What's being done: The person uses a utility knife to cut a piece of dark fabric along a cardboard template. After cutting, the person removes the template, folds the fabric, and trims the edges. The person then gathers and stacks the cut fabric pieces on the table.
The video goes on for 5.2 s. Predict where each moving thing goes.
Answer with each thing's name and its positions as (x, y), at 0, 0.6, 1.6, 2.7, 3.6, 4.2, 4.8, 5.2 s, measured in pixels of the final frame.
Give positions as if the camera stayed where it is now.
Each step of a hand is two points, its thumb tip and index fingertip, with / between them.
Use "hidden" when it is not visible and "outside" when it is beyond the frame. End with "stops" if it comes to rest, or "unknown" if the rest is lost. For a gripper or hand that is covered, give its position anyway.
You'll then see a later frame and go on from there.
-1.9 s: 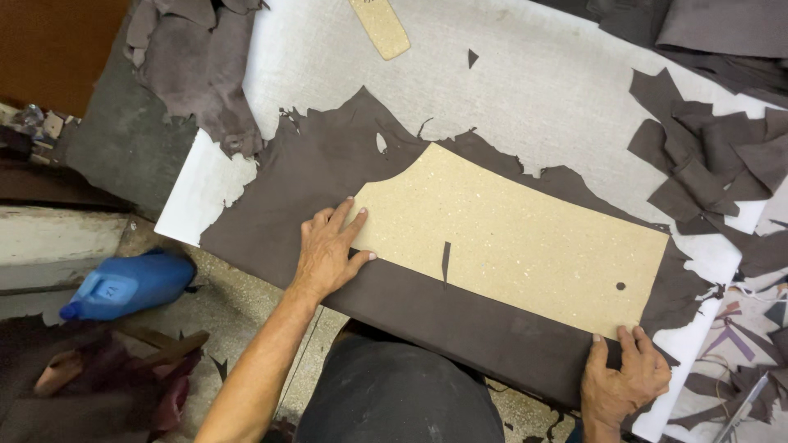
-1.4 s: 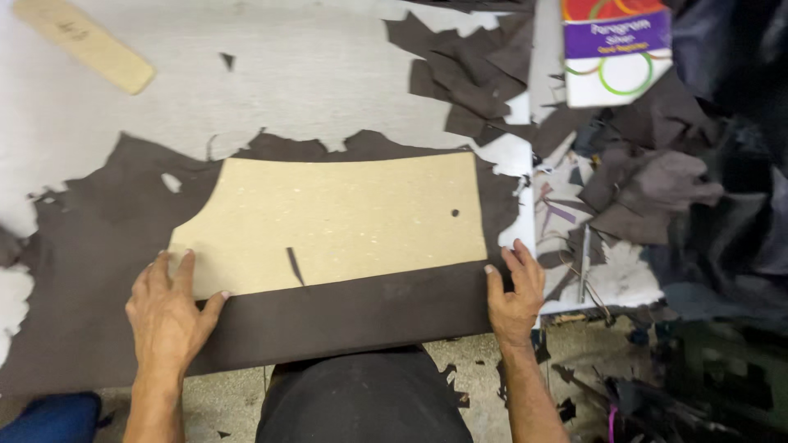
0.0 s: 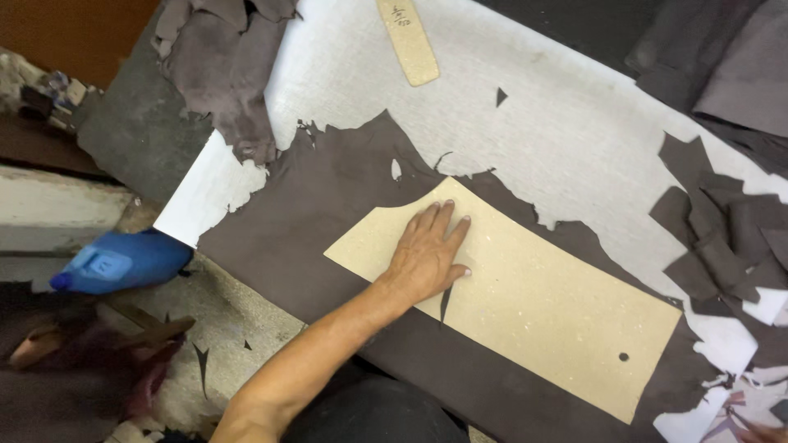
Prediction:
silver utility knife: hidden (418, 202) (469, 178) (646, 416) (640, 439) outside outside (632, 432)
left hand: (468, 274)/(465, 218) (444, 274)/(430, 219) (458, 251)/(451, 180) (422, 263)/(419, 212) (364, 284)/(367, 251) (368, 291)/(371, 260) stops
right hand: (691, 380)/(711, 355) (440, 209)/(423, 191) (488, 195)/(476, 176) (643, 415)/(663, 395) (617, 429)/(645, 417) (622, 422)/(648, 405) (630, 425)/(662, 410) (622, 417)/(650, 404)

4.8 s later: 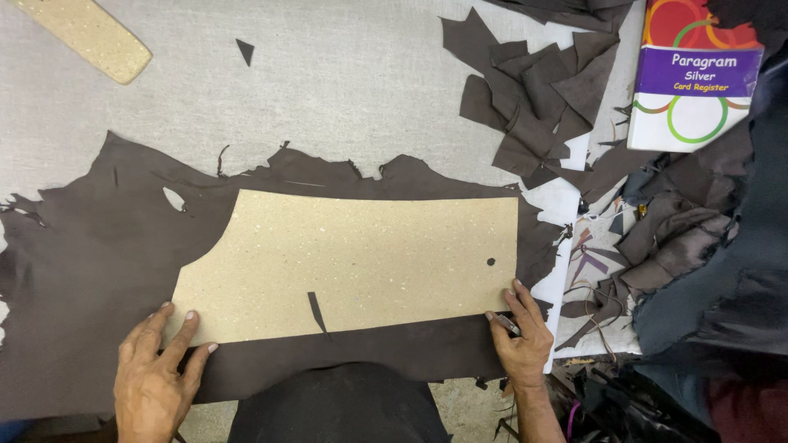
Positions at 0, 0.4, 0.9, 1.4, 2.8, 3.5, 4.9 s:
large tan cardboard template: (355, 261) (343, 261) (360, 277) (351, 286) (309, 316) stops
silver utility knife: (507, 325) (495, 318) (498, 338) (500, 331) (319, 323) (190, 356) (496, 287)
left hand: (212, 351)/(194, 322) (206, 348)/(190, 320) (193, 354)/(174, 320) (187, 357)/(166, 321) (220, 325)/(224, 289) (226, 278)/(266, 263) (437, 329)/(442, 265)
right hand: (491, 316)/(507, 292) (484, 313)/(498, 292) (480, 316)/(484, 313) (479, 307)/(501, 288) (324, 324)/(332, 312) (232, 367)/(201, 351) (497, 306)/(503, 282)

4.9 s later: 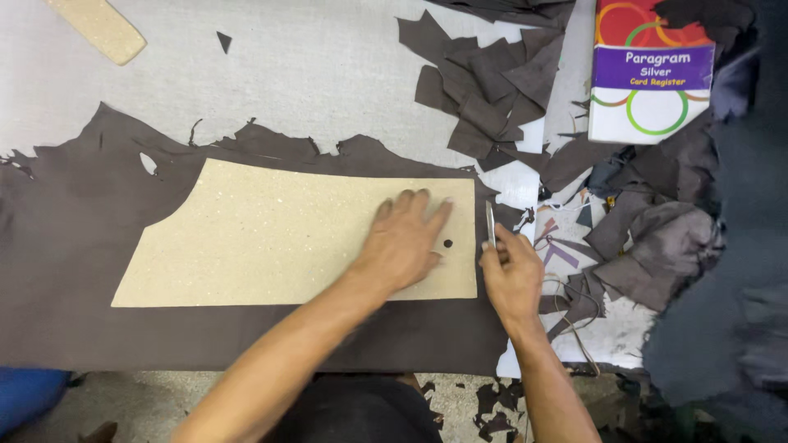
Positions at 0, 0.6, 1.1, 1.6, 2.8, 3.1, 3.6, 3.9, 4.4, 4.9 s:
large tan cardboard template: (308, 240) (308, 240) (308, 240) (361, 229) (314, 230) (317, 233) (327, 228) (335, 226) (370, 225) (328, 231)
silver utility knife: (491, 229) (484, 268) (518, 248) (544, 232) (524, 243) (529, 242) (533, 237) (528, 236) (550, 243) (399, 169)
small ragged leather offcut: (492, 209) (492, 209) (556, 238) hidden hidden hidden hidden hidden hidden hidden
left hand: (432, 264)/(437, 201) (455, 241)/(464, 168) (467, 258)/(470, 197) (185, 294)/(185, 279) (182, 294)/(173, 281) (177, 291)/(172, 281) (178, 292)/(172, 280) (176, 291)/(172, 277) (178, 294)/(177, 281) (256, 295)/(230, 264)
right hand: (491, 246)/(498, 225) (479, 272)/(484, 254) (548, 213)/(548, 197) (533, 227)/(547, 209) (507, 250)/(527, 228) (508, 248)/(531, 228) (502, 242)/(525, 217) (503, 236)/(519, 220) (521, 246)/(556, 222) (418, 192)/(405, 166)

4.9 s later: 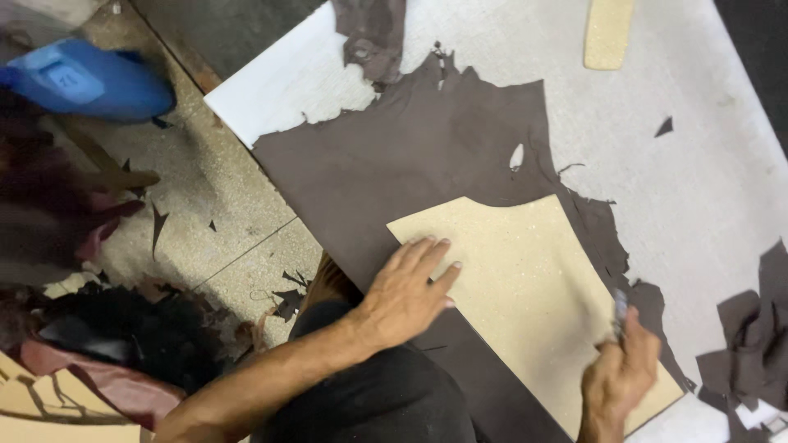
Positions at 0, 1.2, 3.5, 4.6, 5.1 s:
silver utility knife: (619, 314) (406, 204) hidden (612, 420) (692, 428)
dark leather sleeve panel: hidden hidden (596, 265) (596, 265) (689, 389)
left hand: (453, 306)/(455, 264) (441, 309)/(449, 253) (383, 294)/(388, 275) (272, 373)/(270, 357) (507, 238)/(494, 214)
right hand: (619, 345)/(628, 318) (437, 225)/(416, 196) (490, 370)/(492, 352) (606, 425)/(618, 421) (677, 435)/outside

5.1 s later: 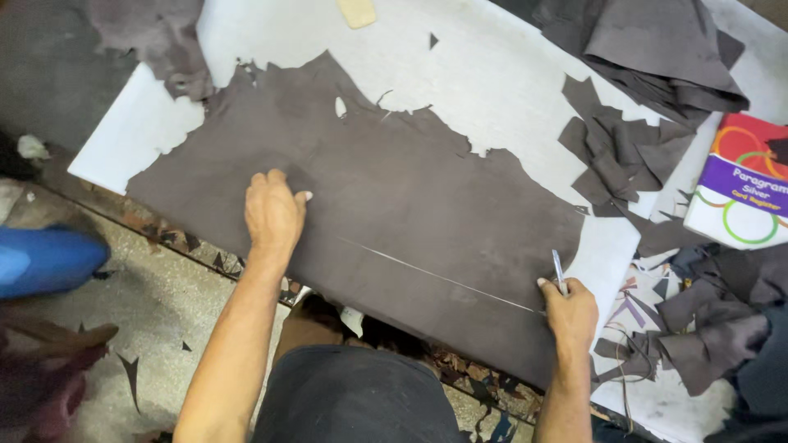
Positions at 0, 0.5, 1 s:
silver utility knife: (559, 272) (656, 298) (578, 321)
dark leather sleeve panel: (431, 221) (477, 208) (454, 220)
left hand: (306, 195)/(283, 182) (317, 203)/(311, 186) (302, 199)/(309, 194)
right hand: (549, 283)/(563, 292) (610, 286)/(615, 284) (560, 315)/(562, 320)

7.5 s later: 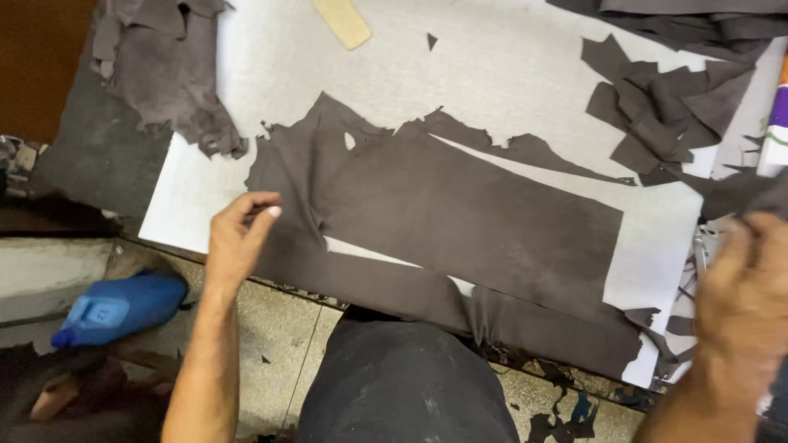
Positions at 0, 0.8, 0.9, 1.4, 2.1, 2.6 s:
dark leather panel with mottled gray back: hidden (498, 250) (502, 250) (478, 308) (468, 322) (474, 233)
left hand: (274, 211)/(273, 197) (418, 259)/(405, 244) (420, 261)/(412, 249) (354, 318)/(374, 308) (335, 267)/(341, 273) (379, 167)/(367, 160)

